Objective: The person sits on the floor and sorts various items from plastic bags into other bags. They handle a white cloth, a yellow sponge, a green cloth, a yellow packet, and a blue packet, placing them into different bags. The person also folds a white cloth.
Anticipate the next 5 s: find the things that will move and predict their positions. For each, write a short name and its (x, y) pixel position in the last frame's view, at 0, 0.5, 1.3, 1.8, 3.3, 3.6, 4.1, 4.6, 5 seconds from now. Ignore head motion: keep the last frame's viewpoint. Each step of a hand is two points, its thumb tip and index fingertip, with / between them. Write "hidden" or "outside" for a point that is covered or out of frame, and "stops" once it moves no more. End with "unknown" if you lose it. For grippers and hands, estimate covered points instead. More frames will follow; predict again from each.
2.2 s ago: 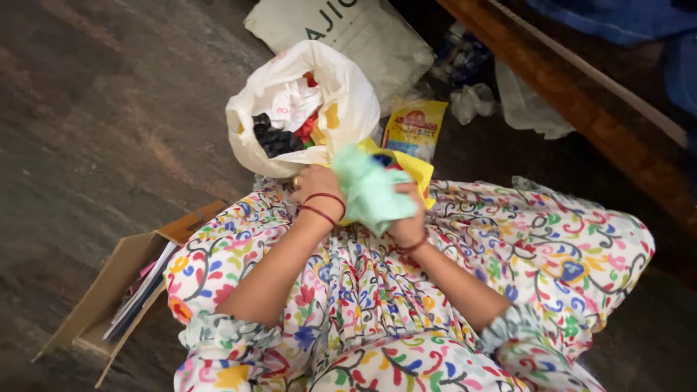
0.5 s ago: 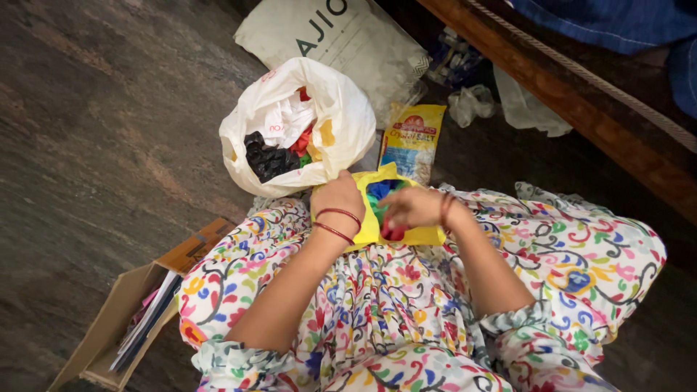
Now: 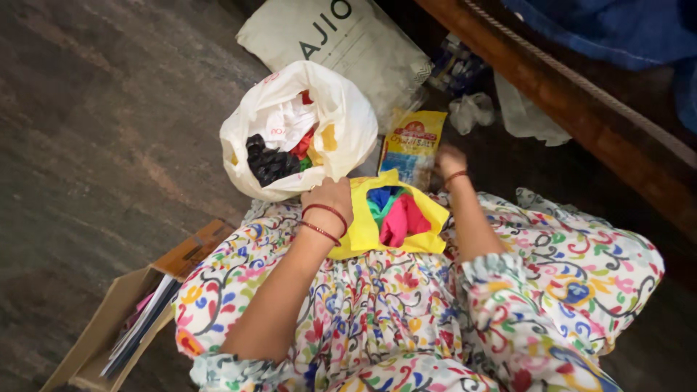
yellow carry bag: (383, 220) (380, 207) (352, 226) stops
white plastic bag with red print: (297, 131) (297, 131) (297, 131) (297, 131) (291, 121) (309, 109) (313, 116) (327, 119) (338, 124)
yellow salt packet: (412, 147) (400, 140) (440, 137) (456, 231) (390, 159) (322, 149) (332, 121) (358, 129) (369, 133)
left hand: (342, 198)/(341, 187) (345, 192)/(345, 187) (395, 145)/(362, 119) (391, 156)/(425, 149) (261, 148)/(221, 148) (287, 142)/(276, 142) (323, 154)/(318, 137) (325, 155)/(315, 121) (344, 153)/(330, 117)
right hand: (429, 143)/(432, 134) (405, 151)/(420, 152) (478, 144)/(471, 126) (490, 175)/(484, 171) (424, 161)/(422, 147) (348, 153)/(344, 135) (336, 137)/(333, 129) (317, 144)/(323, 137) (328, 121)/(332, 126)

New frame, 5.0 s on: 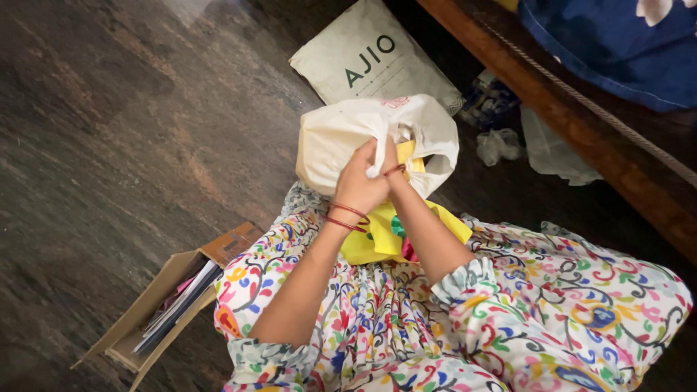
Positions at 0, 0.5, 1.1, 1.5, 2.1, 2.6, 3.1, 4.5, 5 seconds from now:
white plastic bag with red print: (376, 144) (364, 143) (353, 149) (353, 159) (352, 151) (356, 166) (340, 163) (357, 164) (350, 166)
yellow salt packet: (406, 155) (396, 155) (392, 154) (390, 158) (386, 159) (376, 180) (346, 165) stops
small clear plastic wrapper: (441, 143) (441, 143) (441, 143) (441, 143) (441, 143) (441, 143) (441, 143) (375, 167) hidden
left hand: (387, 170)/(376, 137) (389, 174)/(382, 157) (391, 187)/(379, 174) (394, 192)/(384, 183) (377, 182)/(368, 178) (364, 212)/(356, 215) (324, 192)/(317, 190) (329, 183)/(324, 185) (330, 184)/(328, 190)
right hand: (362, 141)/(364, 146) (367, 155)/(359, 157) (365, 170)/(357, 170) (363, 181)/(356, 180) (345, 203)/(340, 201) (349, 193)/(343, 192) (455, 145)/(452, 142) (390, 191)/(381, 167) (298, 204)/(296, 207)

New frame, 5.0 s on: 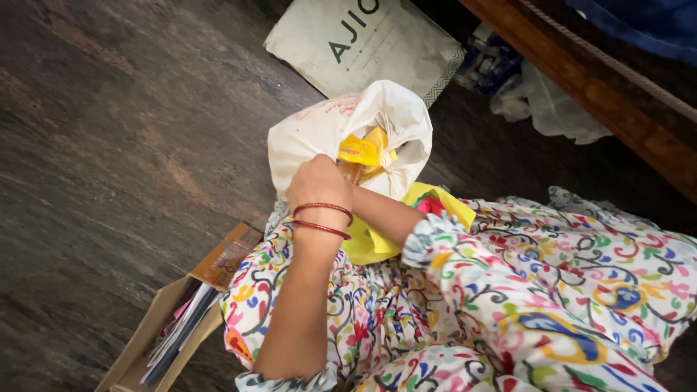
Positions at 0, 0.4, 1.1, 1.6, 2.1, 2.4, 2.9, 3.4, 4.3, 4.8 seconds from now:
yellow carry bag: (403, 218) (403, 218) (446, 178) (430, 147) (432, 152) (401, 166) (367, 188) (353, 189) stops
white plastic bag with red print: (348, 142) (348, 136) (252, 148) stops
crumpled translucent plastic bag: (510, 102) (510, 102) (510, 102) (525, 86) (453, 120) (399, 132) (397, 135) (350, 156) (365, 176) (373, 159)
blue pappad packet: (488, 63) (488, 63) (488, 63) (479, 44) (458, 76) (403, 107) (379, 119) (372, 119) stops
white AJIO mailer bag: (363, 41) (363, 41) (363, 41) (363, 41) (364, 33) (342, 33) (338, 37) (328, 38) stops
left hand: (329, 168)/(327, 174) (325, 166)/(318, 167) (431, 168)/(417, 111) (402, 152)/(403, 119) (402, 165)/(402, 132) (402, 166)/(401, 136) (404, 183)/(395, 155) (337, 177)/(317, 147) (261, 195)/(204, 182) (239, 179)/(206, 158)
right hand: (300, 189)/(298, 192) (307, 183)/(306, 182) (482, 93)/(506, 80) (465, 76)/(485, 55) (397, 119)/(404, 109) (360, 145)/(361, 132) (368, 149)/(363, 133) (385, 141)/(383, 108) (376, 178)/(370, 166) (401, 159)/(391, 137)

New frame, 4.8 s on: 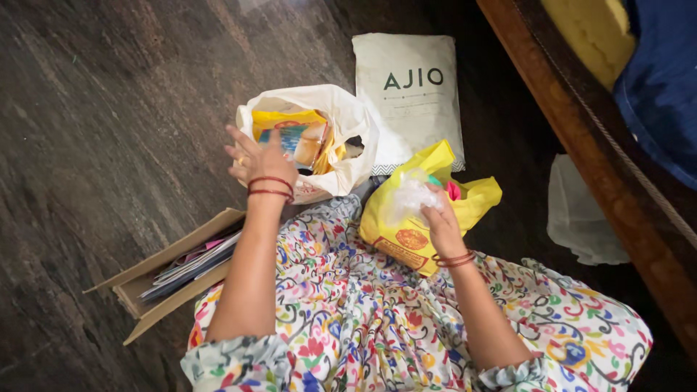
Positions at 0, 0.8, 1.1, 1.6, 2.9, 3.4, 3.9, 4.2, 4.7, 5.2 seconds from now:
yellow carry bag: (425, 212) (425, 212) (425, 212) (425, 212) (409, 241) (408, 238) (427, 235) (451, 238) stops
blue pappad packet: (419, 166) (419, 166) (419, 166) (419, 166) (419, 166) (419, 167) (501, 140) (554, 149) (546, 161) (529, 179)
left hand: (286, 160)/(270, 129) (283, 177)/(281, 178) (292, 188)/(286, 185) (293, 187)/(291, 176) (385, 282)/(381, 261) (389, 276)/(382, 259) (410, 260)/(398, 224) (448, 160)/(405, 124) (405, 151)/(403, 133) (427, 202)/(443, 131)
right hand: (425, 211)/(425, 189) (279, 178)/(271, 171) (274, 193)/(267, 187) (369, 174)/(369, 162) (440, 185)/(439, 176) (409, 179)/(409, 176) (533, 159)/(528, 154) (582, 171)/(569, 157) (590, 171)/(580, 153) (510, 162)/(533, 126)

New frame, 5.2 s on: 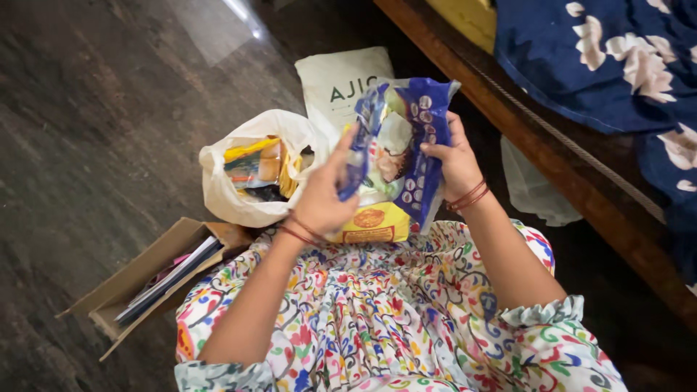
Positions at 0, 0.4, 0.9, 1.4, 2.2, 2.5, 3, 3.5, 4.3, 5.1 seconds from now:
white plastic bag with red print: (261, 167) (261, 167) (261, 167) (261, 167) (261, 167) (261, 167) (259, 177) (262, 184) (274, 186) (324, 192)
blue pappad packet: (397, 147) (362, 150) (345, 173) (332, 176) (308, 178) (336, 105) (356, 86) (316, 139) hidden hidden
left hand: (351, 195)/(348, 129) (392, 211)/(387, 169) (320, 183)/(318, 154) (287, 182)/(284, 153) (273, 163)/(279, 160) (232, 137)/(219, 136) (235, 169)/(235, 175) (252, 183)/(266, 149) (325, 211)/(334, 176) (384, 266)/(390, 211)
right hand: (421, 147)/(430, 112) (367, 161)/(371, 127) (373, 149)/(354, 148) (368, 164)/(350, 139) (345, 223)/(319, 149) (365, 137)/(365, 122) (360, 118)/(360, 114) (317, 148)/(322, 128) (308, 233)/(298, 222) (313, 232)/(301, 222)

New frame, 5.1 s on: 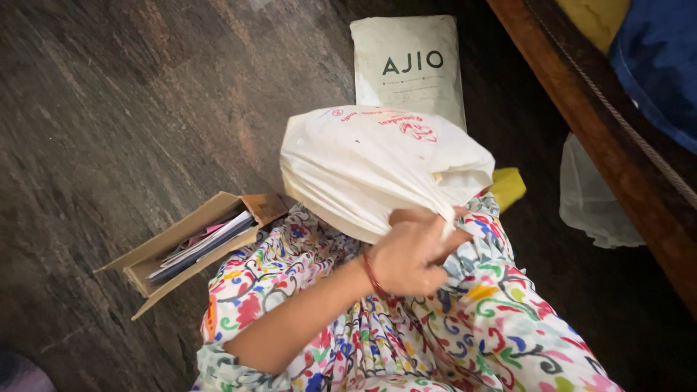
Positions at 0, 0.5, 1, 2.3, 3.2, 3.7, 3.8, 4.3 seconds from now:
white plastic bag with red print: (381, 169) (352, 178) (347, 161) (299, 127) stops
white cloth: (595, 201) (595, 201) (595, 201) (595, 201) (583, 199) (545, 105) (547, 106) (496, 120)
left hand: (440, 264)/(459, 207) (369, 178)/(384, 152) (306, 126)/(308, 115) (464, 207)/(482, 168) (441, 187)/(460, 154) (418, 176)/(443, 116) (421, 180)/(450, 114) (408, 120)/(410, 82)
right hand: (353, 204)/(342, 192) (393, 149)/(385, 135) (419, 145)/(407, 138) (511, 206)/(518, 187) (583, 199)/(586, 195) (473, 191)/(472, 160) (471, 205)/(463, 174) (611, 137)/(619, 108)

